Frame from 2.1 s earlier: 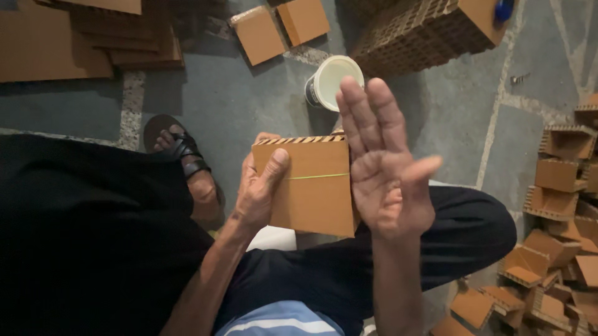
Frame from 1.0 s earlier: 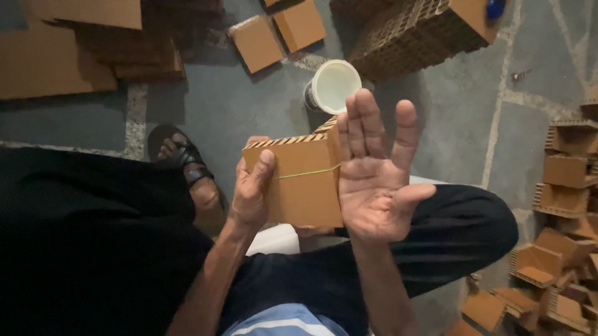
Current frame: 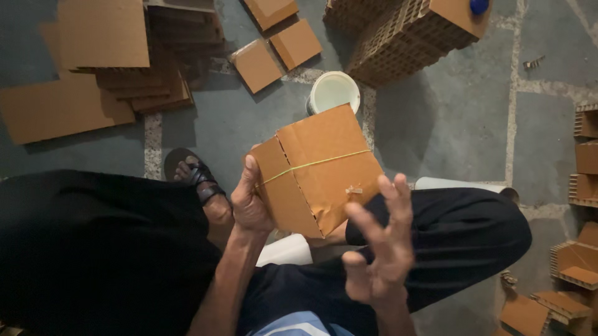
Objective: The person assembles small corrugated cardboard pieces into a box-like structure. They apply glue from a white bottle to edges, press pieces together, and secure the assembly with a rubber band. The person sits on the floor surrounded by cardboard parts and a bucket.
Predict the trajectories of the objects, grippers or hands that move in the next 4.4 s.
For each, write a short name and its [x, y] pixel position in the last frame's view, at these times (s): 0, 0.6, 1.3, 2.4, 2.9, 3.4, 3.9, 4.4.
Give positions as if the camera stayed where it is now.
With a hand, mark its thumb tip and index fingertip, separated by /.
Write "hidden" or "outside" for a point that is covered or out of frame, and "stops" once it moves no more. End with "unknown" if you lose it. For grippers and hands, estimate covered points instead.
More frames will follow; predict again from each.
banded cardboard corner piece: [316, 171] [304, 172] [304, 174] [257, 143] [247, 143] [288, 123] hidden hidden
left hand: [247, 158]/[275, 147] [242, 160]/[267, 152] [241, 163]/[269, 157] [200, 166]/[229, 146] [194, 162]/[219, 143] [276, 155]/[277, 140] [292, 165]/[288, 150] [282, 161]/[280, 154]
right hand: [354, 253]/[353, 209] [346, 210]/[354, 181] [353, 208]/[373, 180] [372, 144]/[374, 141] [302, 150]/[307, 145] [302, 155]/[307, 153] [403, 141]/[401, 133] [311, 33]/[314, 36]

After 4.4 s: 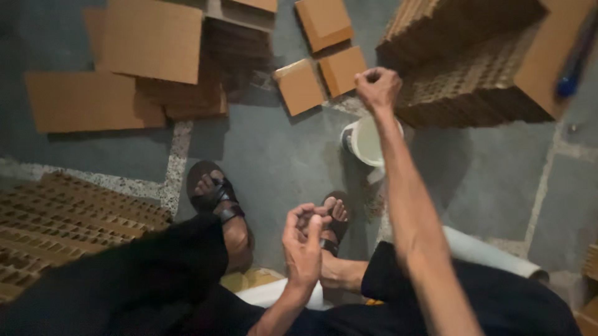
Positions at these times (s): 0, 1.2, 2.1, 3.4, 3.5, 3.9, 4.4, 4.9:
three-panel cardboard corner piece: [320, 62] [320, 62] [286, 152] [285, 173] [285, 175] [288, 172] [288, 171] [288, 161]
left hand: [316, 219]/[314, 209] [338, 226]/[336, 218] [301, 232]/[286, 213] [294, 214]/[275, 198] [294, 213]/[276, 197] [261, 155]/[241, 148] [275, 138]/[277, 130] [285, 146]/[294, 137]
right hand: [362, 73]/[365, 76] [380, 69]/[380, 70] [305, 171]/[308, 170] [308, 198]/[316, 188] [305, 197]/[314, 186] [306, 197]/[314, 186] [311, 194]/[317, 182] [308, 172]/[315, 165]

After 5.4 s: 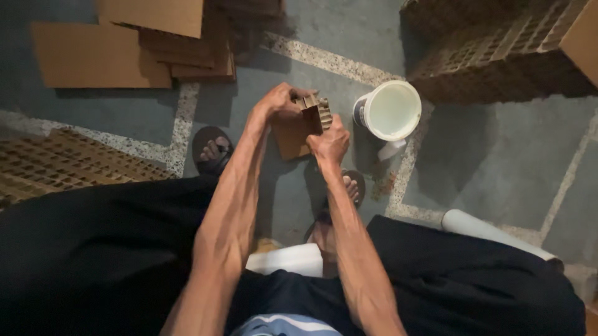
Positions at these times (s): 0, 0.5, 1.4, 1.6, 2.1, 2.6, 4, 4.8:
three-panel cardboard corner piece: [299, 121] [302, 125] [308, 122] [308, 120] [310, 128] [314, 128] [312, 125] [301, 122]
yellow rubber band: hidden hidden hidden hidden hidden hidden [358, 151] [335, 121]
left hand: [307, 112]/[311, 95] [301, 120]/[317, 98] [329, 119]/[321, 98] [329, 121]/[322, 99] [326, 122]/[317, 100] [328, 123]/[319, 99] [329, 120]/[319, 97] [335, 119]/[333, 104]
right hand: [316, 131]/[326, 124] [316, 131]/[327, 123] [327, 121]/[328, 120] [327, 120]/[328, 120] [370, 162]/[368, 161] [391, 172]/[396, 172] [360, 149]/[358, 152] [342, 124]/[334, 122]

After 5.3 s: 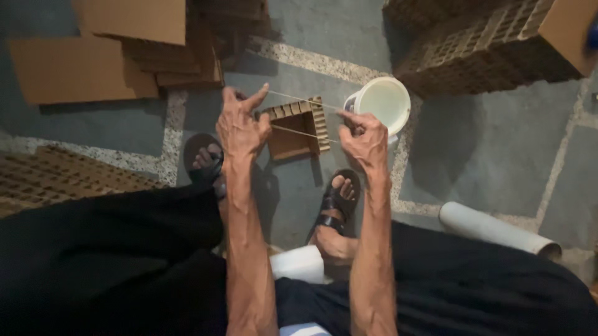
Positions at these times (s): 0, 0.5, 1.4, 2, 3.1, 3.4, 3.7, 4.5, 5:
three-panel cardboard corner piece: [294, 129] [294, 129] [306, 131] [308, 134] [361, 153] [312, 114] [325, 160] [374, 209] [328, 265]
yellow rubber band: [301, 117] [290, 133] hidden hidden [366, 125] [370, 137] [374, 150] [387, 186] [344, 265]
white foam piece: hidden hidden hidden hidden hidden hidden outside outside [448, 311]
left hand: [263, 117]/[266, 88] [258, 121]/[265, 107] [317, 115]/[290, 74] [315, 119]/[296, 79] [300, 128]/[322, 118] [333, 146]/[353, 137] [373, 188]/[384, 181] [329, 207]/[338, 177] [306, 253]/[308, 234]
right hand: [342, 135]/[339, 118] [316, 131]/[322, 103] [324, 162]/[324, 150] [309, 156]/[318, 145] [454, 214]/[470, 190] outside [440, 298]/[445, 295] [461, 305]/[468, 304] [428, 296]/[450, 274]

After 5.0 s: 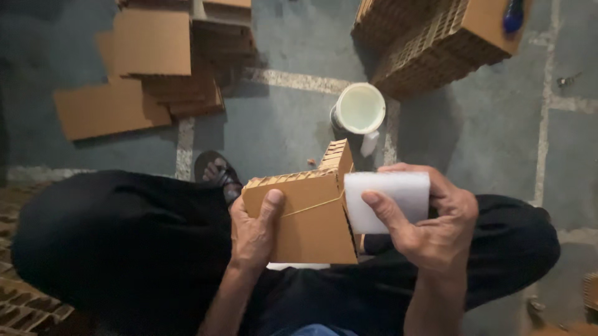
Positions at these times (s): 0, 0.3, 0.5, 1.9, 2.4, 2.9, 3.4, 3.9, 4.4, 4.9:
three-panel cardboard corner piece: [304, 210] [299, 209] [297, 203] [300, 196] [292, 188] [293, 184] stops
white foam piece: [387, 201] [372, 198] [370, 221] [360, 210] [359, 204] [365, 196] [373, 196] [362, 192] [364, 186] [355, 191]
left hand: [277, 189]/[284, 188] [276, 192]/[281, 192] [270, 186]/[277, 189] [282, 194]/[277, 197] [273, 196]/[266, 193] [277, 197]/[266, 191] [282, 198]/[272, 189] [294, 205]/[280, 195] [296, 206]/[281, 195] [287, 200]/[276, 192]
right hand: [368, 190]/[384, 171] [349, 200]/[355, 190] [349, 222]/[351, 215] [349, 212]/[346, 193] [350, 207]/[347, 191] [359, 198]/[355, 188] [368, 191]/[363, 183] [350, 193]/[345, 182] [354, 188]/[350, 175] [346, 194]/[344, 180]

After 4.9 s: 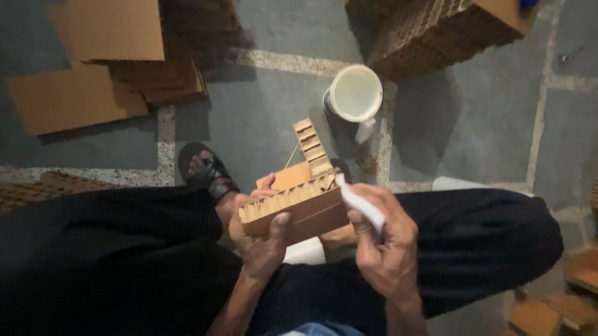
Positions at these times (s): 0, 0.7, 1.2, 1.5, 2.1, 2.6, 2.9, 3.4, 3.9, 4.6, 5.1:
three-panel cardboard corner piece: [297, 194] [293, 187] [295, 187] [297, 184] [300, 190] [306, 196] [304, 194] [306, 198] [308, 195] [311, 188] [311, 190]
yellow rubber band: [316, 213] [307, 206] [304, 207] [301, 204] [296, 205] [305, 211] [307, 213] [315, 217] [319, 216] [330, 207] [331, 208]
white foam piece: [362, 203] [367, 215] [368, 225] [373, 221] [398, 202] [372, 211] [375, 245] [379, 233] [387, 222] [381, 202] [383, 193]
left hand: [286, 211]/[273, 201] [265, 205]/[262, 200] [263, 201]/[273, 192] [259, 201]/[261, 196] [248, 201]/[261, 191] [257, 204]/[264, 199] [259, 204]/[263, 201] [271, 209]/[277, 208] [284, 209]/[279, 204] [298, 206]/[286, 194] [301, 206]/[286, 193]
right hand: [352, 208]/[349, 191] [365, 222]/[359, 199] [375, 240]/[362, 207] [377, 233]/[364, 202] [389, 208]/[390, 187] [375, 222]/[365, 193] [391, 260]/[375, 230] [375, 240]/[369, 215] [380, 229]/[375, 211] [371, 210]/[369, 189] [373, 198]/[370, 179]

